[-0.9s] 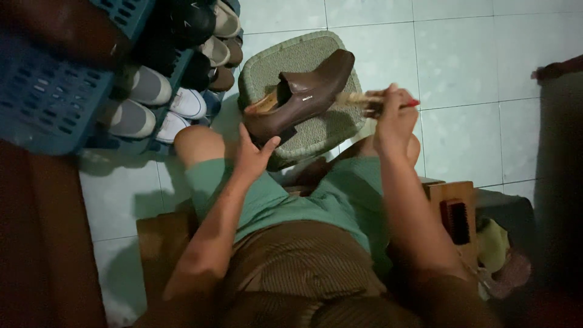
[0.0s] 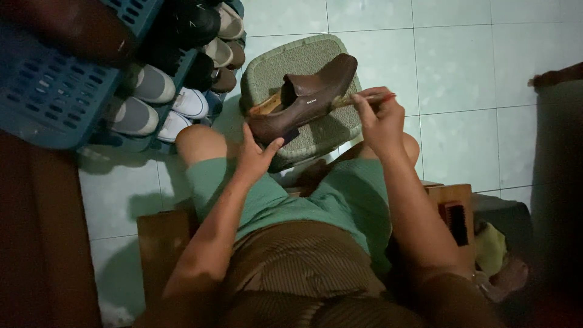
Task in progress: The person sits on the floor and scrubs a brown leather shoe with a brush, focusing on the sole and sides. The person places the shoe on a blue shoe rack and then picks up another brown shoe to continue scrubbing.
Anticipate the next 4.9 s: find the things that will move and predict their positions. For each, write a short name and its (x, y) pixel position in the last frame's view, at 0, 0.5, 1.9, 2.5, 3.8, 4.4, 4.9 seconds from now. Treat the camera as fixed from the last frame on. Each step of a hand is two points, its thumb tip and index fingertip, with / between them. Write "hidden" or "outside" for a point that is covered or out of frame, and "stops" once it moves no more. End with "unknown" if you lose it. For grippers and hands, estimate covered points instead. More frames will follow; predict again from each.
small wooden brush with red tip: (363, 99) (360, 103) (380, 63) (361, 101) (323, 122) (305, 136) (295, 141)
left hand: (282, 136)/(245, 123) (280, 136)/(244, 123) (278, 137)/(246, 118) (281, 135)/(245, 123) (280, 133)/(244, 121) (281, 144)/(254, 121) (282, 143)/(261, 125)
right hand: (358, 94)/(360, 93) (354, 98)/(356, 99) (380, 55)/(380, 57) (358, 96)/(357, 99) (316, 126)/(317, 124) (303, 135)/(304, 131) (301, 147)/(292, 140)

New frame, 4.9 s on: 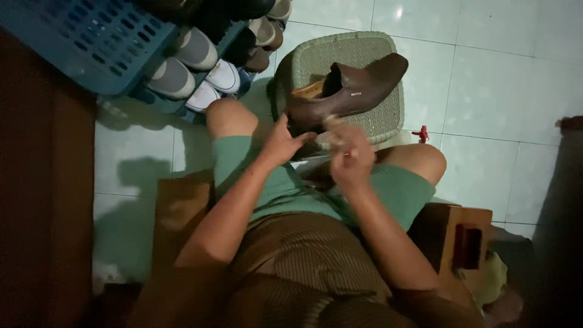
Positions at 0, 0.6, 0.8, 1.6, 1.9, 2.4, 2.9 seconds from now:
small wooden brush with red tip: (339, 134) (361, 120) (333, 125) (320, 137) (371, 126) (349, 132) (313, 148)
left hand: (315, 134)/(295, 111) (316, 130)/(288, 112) (310, 132)/(298, 117) (304, 139)/(287, 104) (315, 124)/(291, 80) (303, 105)/(295, 81) (301, 107)/(295, 85)
right hand: (344, 141)/(335, 132) (360, 120)/(354, 114) (328, 132)/(328, 125) (322, 139)/(313, 138) (377, 125)/(373, 118) (346, 142)/(344, 137) (321, 158)/(314, 149)

